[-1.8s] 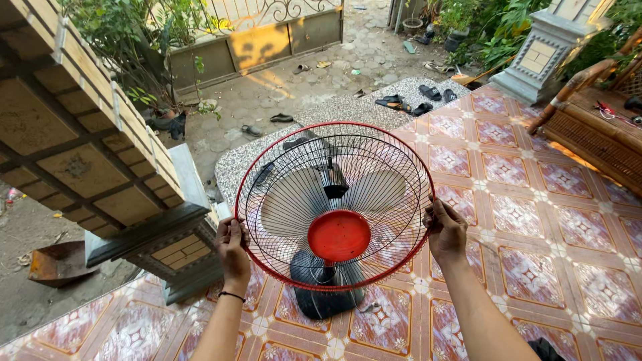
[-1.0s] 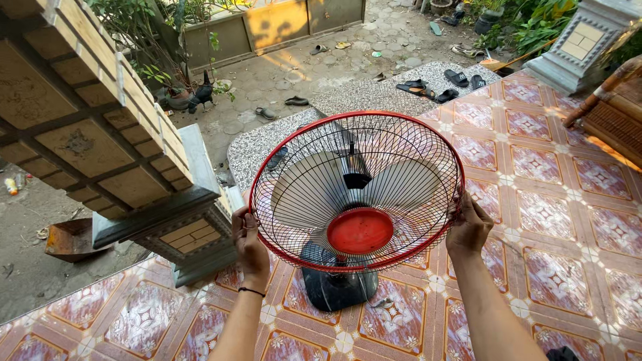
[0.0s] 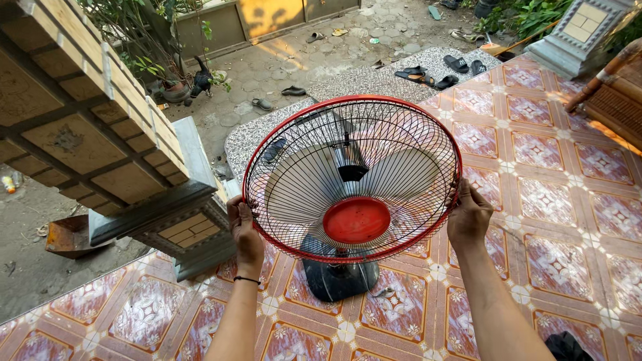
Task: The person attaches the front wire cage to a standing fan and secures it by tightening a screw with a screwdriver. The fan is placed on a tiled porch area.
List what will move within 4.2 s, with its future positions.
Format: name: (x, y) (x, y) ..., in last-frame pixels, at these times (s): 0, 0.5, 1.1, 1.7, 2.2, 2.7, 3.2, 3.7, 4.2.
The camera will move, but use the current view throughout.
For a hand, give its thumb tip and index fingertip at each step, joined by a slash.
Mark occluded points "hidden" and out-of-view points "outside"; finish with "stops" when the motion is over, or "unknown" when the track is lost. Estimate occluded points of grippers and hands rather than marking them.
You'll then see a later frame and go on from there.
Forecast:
left hand: (240, 202)/(252, 202) (240, 204)/(251, 198) (234, 197)/(243, 188) (236, 196)/(240, 188) (248, 201)/(240, 188) (248, 196)/(241, 186) (248, 200)/(243, 184) (251, 193)/(247, 172) (250, 198)/(246, 173)
right hand: (467, 183)/(458, 178) (472, 187)/(460, 183) (478, 190)/(471, 184) (472, 179)/(470, 175) (472, 178)/(473, 169) (473, 176)/(470, 172) (475, 171)/(474, 168) (481, 177)/(471, 181) (486, 173)/(473, 163)

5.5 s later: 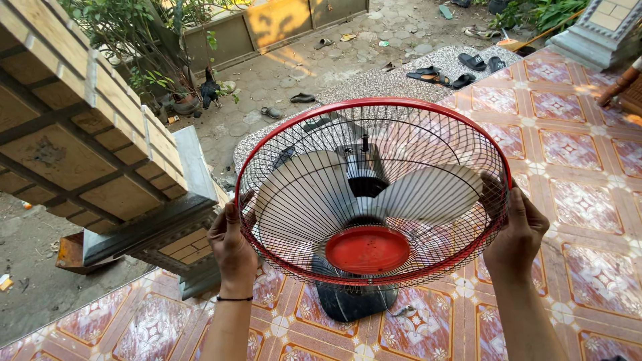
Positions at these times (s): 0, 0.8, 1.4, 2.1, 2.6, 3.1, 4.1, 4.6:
red-rimmed front wire fan cage: (372, 201) (370, 197) (368, 193) (371, 189) (375, 185) (380, 186) (386, 186) (388, 185)
left hand: (230, 210)/(243, 207) (262, 253)/(269, 246) (281, 279)/(291, 275) (285, 274)/(294, 261) (286, 279)/(289, 259) (280, 283)/(270, 263) (312, 279)/(255, 257) (309, 282)/(269, 249)
right hand: (515, 194)/(496, 182) (512, 212)/(498, 201) (459, 272)/(457, 261) (420, 281)/(423, 269) (418, 274)/(418, 265) (420, 284)/(412, 279) (395, 289)/(410, 267) (406, 283)/(414, 262)

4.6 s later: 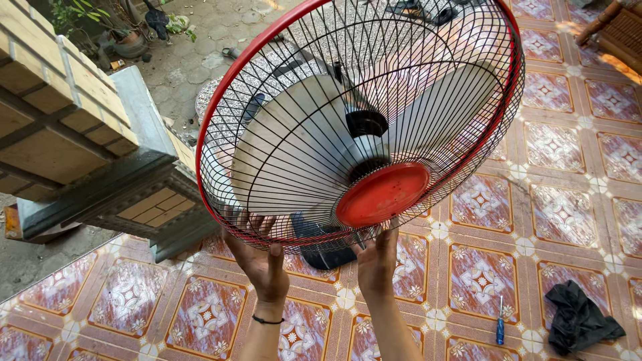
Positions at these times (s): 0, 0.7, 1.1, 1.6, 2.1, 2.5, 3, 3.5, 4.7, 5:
red-rimmed front wire fan cage: (365, 125) (363, 125) (354, 124) (278, 176) stops
blue-handled screwdriver: (501, 323) (501, 323) (501, 323) (501, 323) (501, 323) (501, 323) (501, 323) outside (517, 354) (513, 358)
left hand: (281, 243)/(231, 210) (308, 253)/(257, 219) (314, 252)/(258, 219) (265, 268)/(272, 240) (370, 263)/(412, 249) (471, 308)/(502, 312) (480, 341)/(500, 348) (463, 338)/(475, 343) (455, 324)/(477, 324) (437, 333)/(465, 326)
right hand: (389, 232)/(396, 208) (398, 219)/(411, 194) (400, 212)/(407, 191) (439, 237)/(421, 208) (586, 341)/(540, 283) outside outside outside (511, 353)/(506, 350) outside/(503, 357)

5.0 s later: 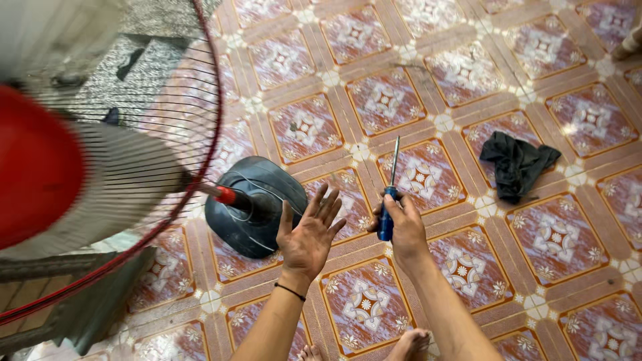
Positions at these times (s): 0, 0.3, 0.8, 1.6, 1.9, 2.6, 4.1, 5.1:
red-rimmed front wire fan cage: (80, 145) (80, 145) (80, 145) (161, 83) (139, 79) (168, 53) (220, 60) (160, 96)
blue-handled screwdriver: (390, 193) (360, 224) (308, 271) (205, 276) (187, 282) (148, 297) (167, 250) (154, 261)
left hand: (283, 203)/(326, 185) (212, 247)/(267, 216) (193, 293)/(216, 262) (174, 208)/(204, 191) (154, 202)/(187, 185) (151, 204)/(187, 194) (217, 181)/(232, 181) (131, 208)/(181, 206)
right hand: (389, 197)/(383, 197) (356, 232)/(352, 229) (300, 288)/(297, 279) (193, 282)/(211, 260) (173, 285)/(189, 265) (126, 302)/(149, 280) (148, 254)/(158, 241) (147, 259)/(144, 258)

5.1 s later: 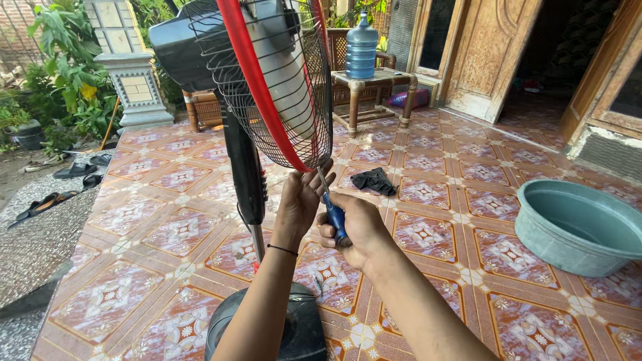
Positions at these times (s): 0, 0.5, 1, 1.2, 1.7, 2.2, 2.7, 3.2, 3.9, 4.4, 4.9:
red-rimmed front wire fan cage: (283, 80) (291, 80) (295, 78) (298, 75) (295, 72) (306, 87) (315, 105) (319, 101) (312, 80) (330, 91) (327, 108)
blue-handled screwdriver: (331, 207) (323, 213) (326, 215) (328, 213) (327, 216) (325, 211) (322, 210) (329, 209) (336, 198) (334, 192) (325, 180)
left hand: (289, 175)/(315, 158) (296, 168)/(318, 163) (298, 170)/(316, 165) (295, 172)/(316, 163) (306, 170)/(325, 164) (305, 170)/(328, 163) (310, 172)/(321, 157) (305, 174)/(327, 164) (315, 167)/(326, 161) (314, 170)/(325, 166) (311, 169)/(327, 165)
right hand: (332, 192)/(326, 203) (326, 201)/(323, 213) (327, 205)/(324, 215) (329, 204)/(328, 215) (328, 203)/(328, 216) (326, 203)/(309, 212) (324, 199)/(318, 207) (331, 195)/(324, 204) (325, 188)/(332, 194) (333, 203)/(343, 192) (320, 186)/(328, 176)

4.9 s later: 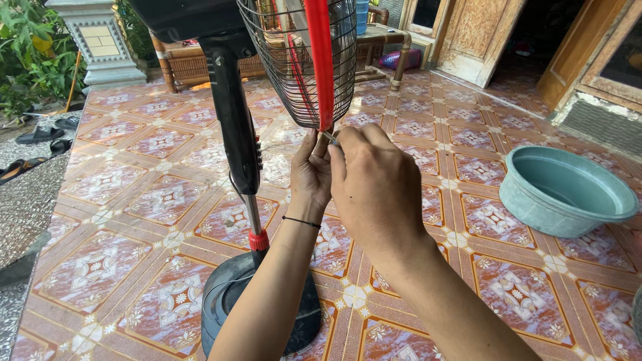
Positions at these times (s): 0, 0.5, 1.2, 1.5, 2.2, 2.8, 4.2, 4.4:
blue-handled screwdriver: (335, 141) (340, 148) (343, 158) (340, 154) (345, 158) (344, 160) (344, 160) (347, 155)
right hand: (330, 149)/(339, 137) (332, 156)/(353, 144) (333, 177)/(365, 160) (338, 175)/(363, 162) (345, 174)/(359, 160) (328, 183)/(359, 156) (336, 185)/(360, 158) (343, 162)/(363, 156)

